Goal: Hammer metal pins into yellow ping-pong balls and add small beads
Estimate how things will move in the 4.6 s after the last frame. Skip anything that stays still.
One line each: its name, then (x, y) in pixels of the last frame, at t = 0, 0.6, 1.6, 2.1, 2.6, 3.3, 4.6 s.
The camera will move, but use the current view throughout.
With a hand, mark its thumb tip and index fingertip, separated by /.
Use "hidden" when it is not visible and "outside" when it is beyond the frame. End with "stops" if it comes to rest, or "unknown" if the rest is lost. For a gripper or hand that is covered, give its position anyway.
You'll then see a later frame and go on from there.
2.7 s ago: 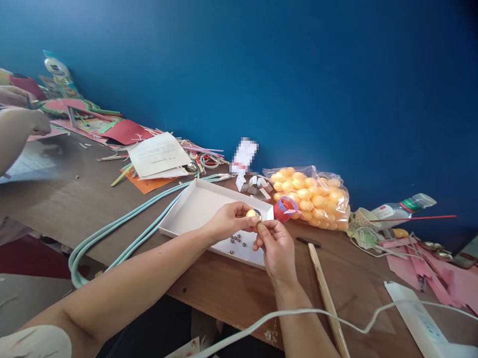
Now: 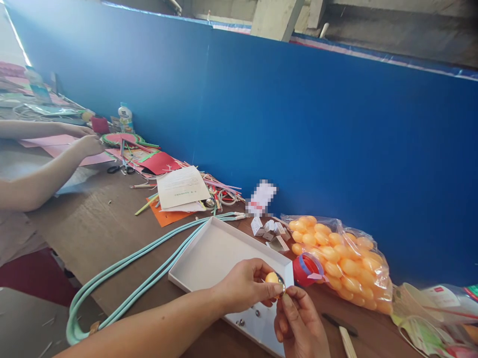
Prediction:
left hand: (286, 289)/(276, 281) (287, 292)/(276, 282) (288, 294)/(278, 285) (288, 293)/(276, 286) (286, 292)/(276, 284) (286, 291)/(276, 283) (278, 275)/(275, 280)

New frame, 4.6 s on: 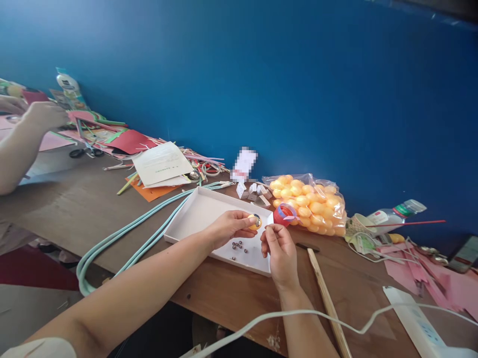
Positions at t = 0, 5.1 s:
yellow ping-pong ball with metal studs: (254, 222) (248, 214)
left hand: (257, 218)/(257, 223) (253, 209)/(251, 214)

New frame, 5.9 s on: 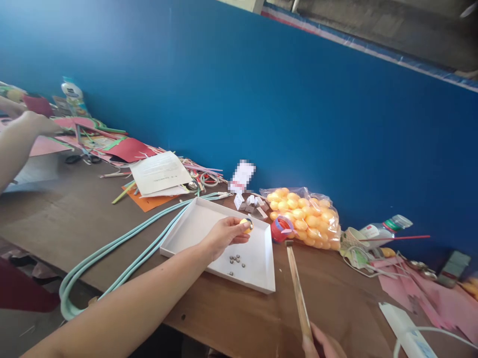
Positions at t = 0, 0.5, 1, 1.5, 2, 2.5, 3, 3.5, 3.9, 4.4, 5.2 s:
yellow ping-pong ball with metal studs: (246, 226) (246, 225) (246, 228) (246, 225) (248, 229) (249, 232) (250, 232) (251, 233) (253, 236) stops
left hand: (252, 222)/(248, 227) (252, 223)/(249, 227) (254, 225)/(249, 228) (253, 223)/(248, 227) (252, 227)/(250, 231) (254, 228)/(252, 232) (253, 230)/(253, 230) (253, 231)/(253, 232) (256, 232)/(255, 235) stops

